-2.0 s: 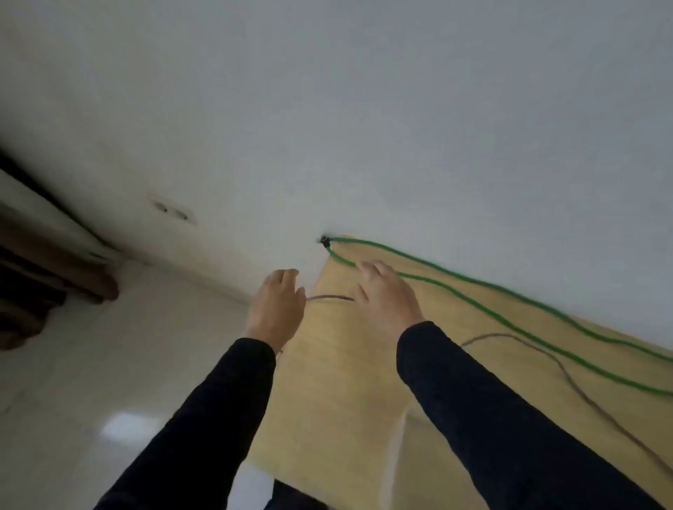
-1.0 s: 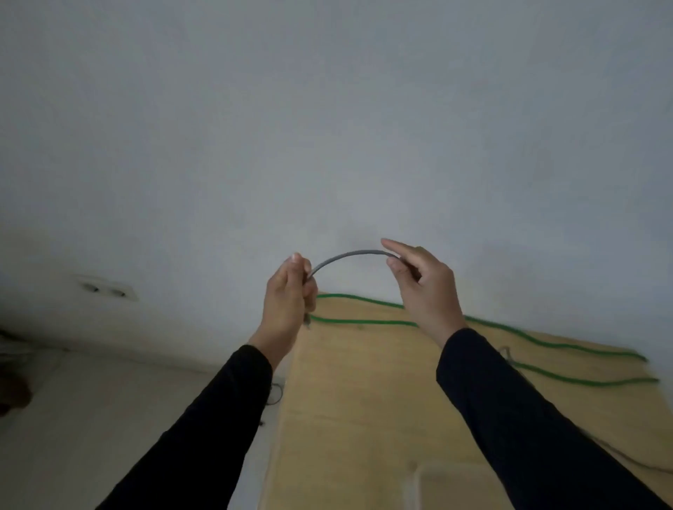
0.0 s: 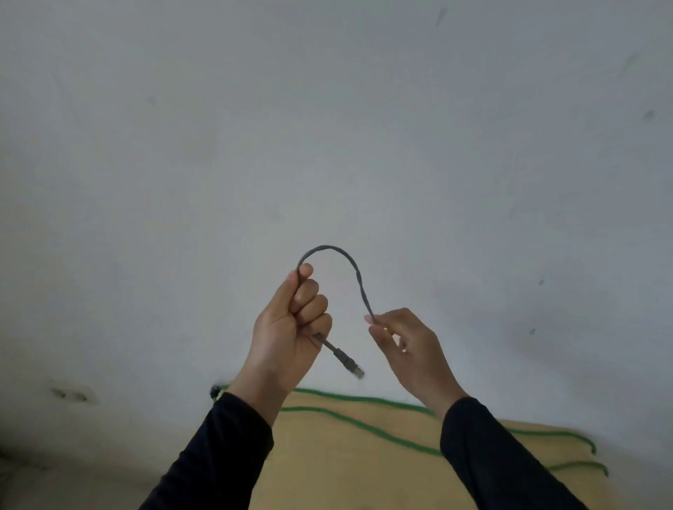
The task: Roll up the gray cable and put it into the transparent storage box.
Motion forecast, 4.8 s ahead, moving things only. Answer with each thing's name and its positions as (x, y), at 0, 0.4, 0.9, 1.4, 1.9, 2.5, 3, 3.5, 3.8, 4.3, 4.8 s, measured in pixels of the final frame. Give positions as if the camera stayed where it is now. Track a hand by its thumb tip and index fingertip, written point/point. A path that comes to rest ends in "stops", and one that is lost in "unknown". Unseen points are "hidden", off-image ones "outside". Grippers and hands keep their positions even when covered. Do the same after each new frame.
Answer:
gray network cable: (353, 265) (313, 338) (369, 299) (311, 247) (355, 267) (364, 207) (317, 238) (364, 255) (288, 177) (362, 294) (379, 284)
left hand: (299, 272)/(308, 276) (251, 236)/(252, 231) (346, 297)/(367, 321) (225, 163)/(241, 145) (334, 254)/(366, 271) (301, 192)/(346, 169) (320, 235)/(341, 207) (337, 251)/(400, 241) (242, 147)/(284, 114) (349, 294)/(382, 307) (325, 240)/(361, 275)
right hand: (372, 325)/(363, 316) (337, 359)/(327, 352) (364, 272)/(369, 278) (353, 311)/(341, 293) (348, 241)/(358, 249) (375, 257)/(358, 257) (327, 320)/(333, 324) (391, 217)/(380, 230) (324, 318)/(316, 322) (375, 256)/(387, 262) (384, 223)/(358, 221)

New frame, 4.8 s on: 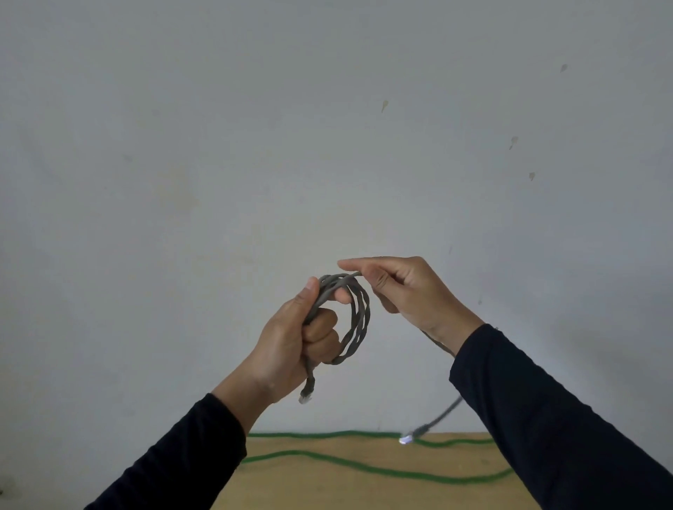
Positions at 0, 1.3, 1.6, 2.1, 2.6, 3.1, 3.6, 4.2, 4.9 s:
gray network cable: (355, 313) (258, 284) (292, 311) (334, 334) (322, 322) (301, 310) (224, 303) (315, 341) (335, 362)
left hand: (315, 278)/(348, 304) (205, 263)/(229, 268) (244, 287)/(267, 295) (290, 314)/(312, 322) (277, 308)/(305, 311) (251, 308)/(277, 305) (178, 311)/(203, 300) (278, 299)/(299, 310) (295, 313)/(314, 330)
right hand: (361, 262)/(338, 261) (365, 328)/(350, 336) (381, 297)/(372, 310) (415, 281)/(400, 290) (334, 319)/(327, 332) (288, 366)/(263, 332) (278, 407)/(273, 404) (334, 320)/(330, 336) (324, 317)/(305, 330)

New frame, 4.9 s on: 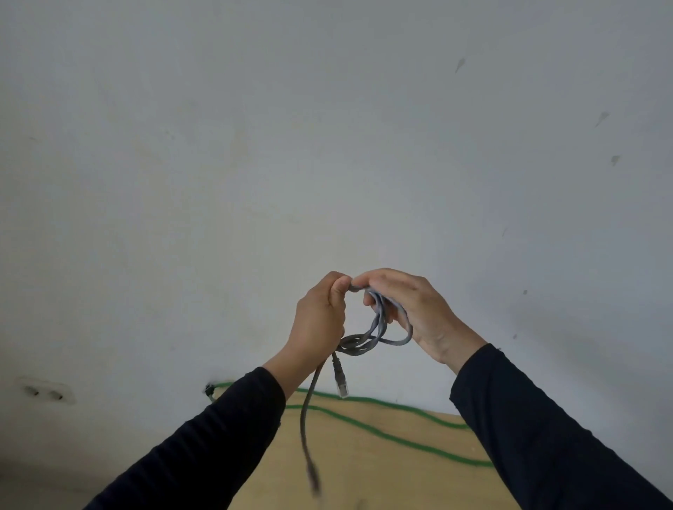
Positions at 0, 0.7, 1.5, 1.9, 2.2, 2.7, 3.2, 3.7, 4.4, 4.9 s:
gray network cable: (375, 326) (317, 254) (354, 280) (350, 272) (335, 267) (324, 255) (348, 289) (368, 306) (359, 359) (363, 321)
left hand: (339, 275)/(357, 293) (259, 245)/(286, 244) (305, 248)/(329, 258) (291, 251)/(315, 253) (277, 254)/(296, 252) (263, 249)/(283, 246) (298, 251)/(322, 261) (317, 267)/(341, 280) (344, 280)/(360, 306) (328, 272)/(341, 296)
right hand: (371, 281)/(351, 290) (315, 351)/(319, 339) (395, 303)/(369, 310) (401, 300)/(378, 306) (378, 320)/(353, 322) (418, 314)/(401, 312) (409, 308)/(379, 295) (390, 283)/(368, 266) (359, 278)/(359, 282) (393, 265)/(391, 273)

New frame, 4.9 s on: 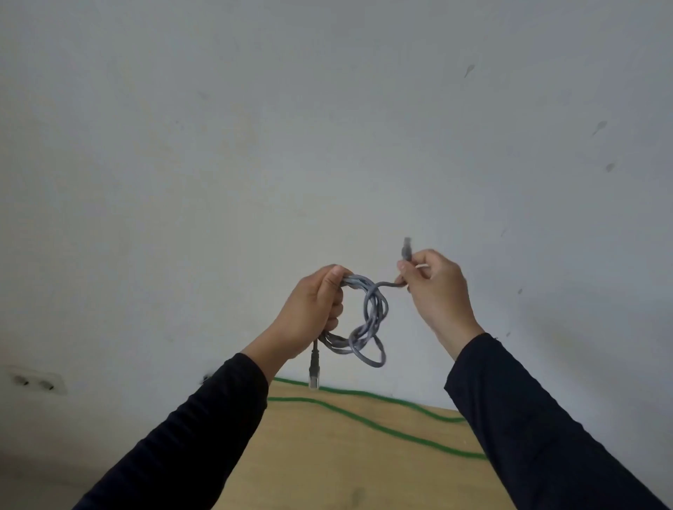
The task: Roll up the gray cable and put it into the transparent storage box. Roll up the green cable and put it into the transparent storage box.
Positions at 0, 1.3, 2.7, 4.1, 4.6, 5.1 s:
gray network cable: (371, 313) (361, 341) outside outside stops
green network cable: (405, 436) (405, 436) (405, 436) (405, 436) (381, 432) (384, 440)
left hand: (338, 265)/(351, 289) (336, 296)/(353, 285) outside (221, 420)/(230, 404) (229, 421)/(234, 412) (220, 393)/(228, 392)
right hand: (401, 261)/(398, 268) (374, 302)/(366, 284) outside (286, 416)/(290, 395) (289, 424)/(289, 405) (288, 403)/(280, 392)

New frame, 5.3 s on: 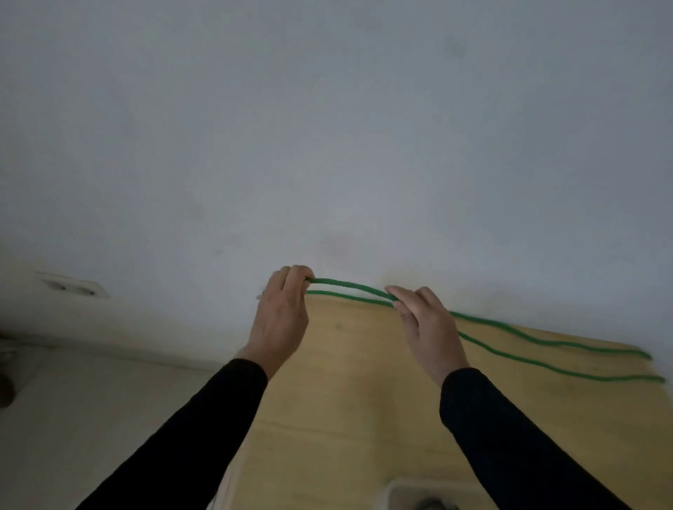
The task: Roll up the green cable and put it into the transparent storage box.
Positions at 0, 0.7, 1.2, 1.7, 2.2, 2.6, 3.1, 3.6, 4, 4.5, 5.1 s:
green network cable: (494, 352) (589, 196) outside outside outside outside outside outside (646, 169) (629, 184) (605, 202)
left hand: (298, 280)/(309, 280) (610, 176)/outside outside outside unknown
right hand: (397, 300)/(387, 286) outside outside outside outside outside outside outside outside outside outside

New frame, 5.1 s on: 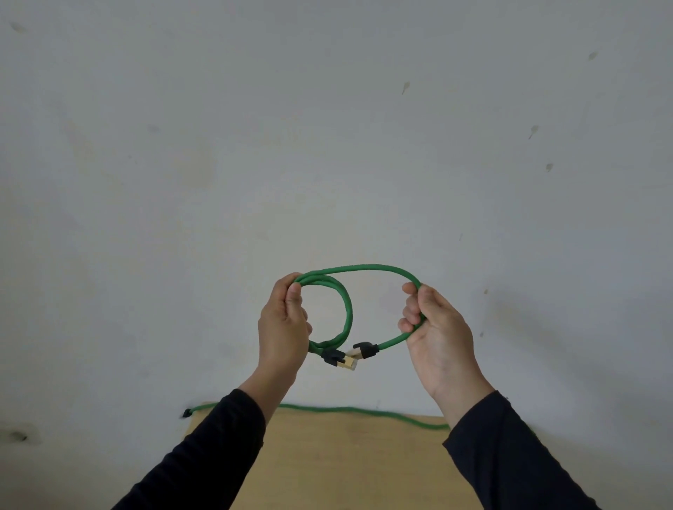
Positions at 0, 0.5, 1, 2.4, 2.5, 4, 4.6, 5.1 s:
green network cable: (347, 300) (352, 303) (367, 304) (336, 293) (337, 297) (296, 308) (327, 311) (342, 285)
left hand: (292, 284)/(312, 278) (297, 284)/(318, 280) (312, 289)/(330, 282) (285, 281)/(307, 274) (289, 276)/(309, 271) (243, 267)/(259, 260) (272, 274)/(289, 267) (278, 273)/(292, 262)
right hand: (419, 287)/(403, 288) (430, 283)/(413, 283) (419, 294)/(408, 292) (347, 315)/(346, 282) (343, 320)/(343, 291) (332, 342)/(322, 347) (340, 298)/(342, 308) (314, 335)/(327, 339)

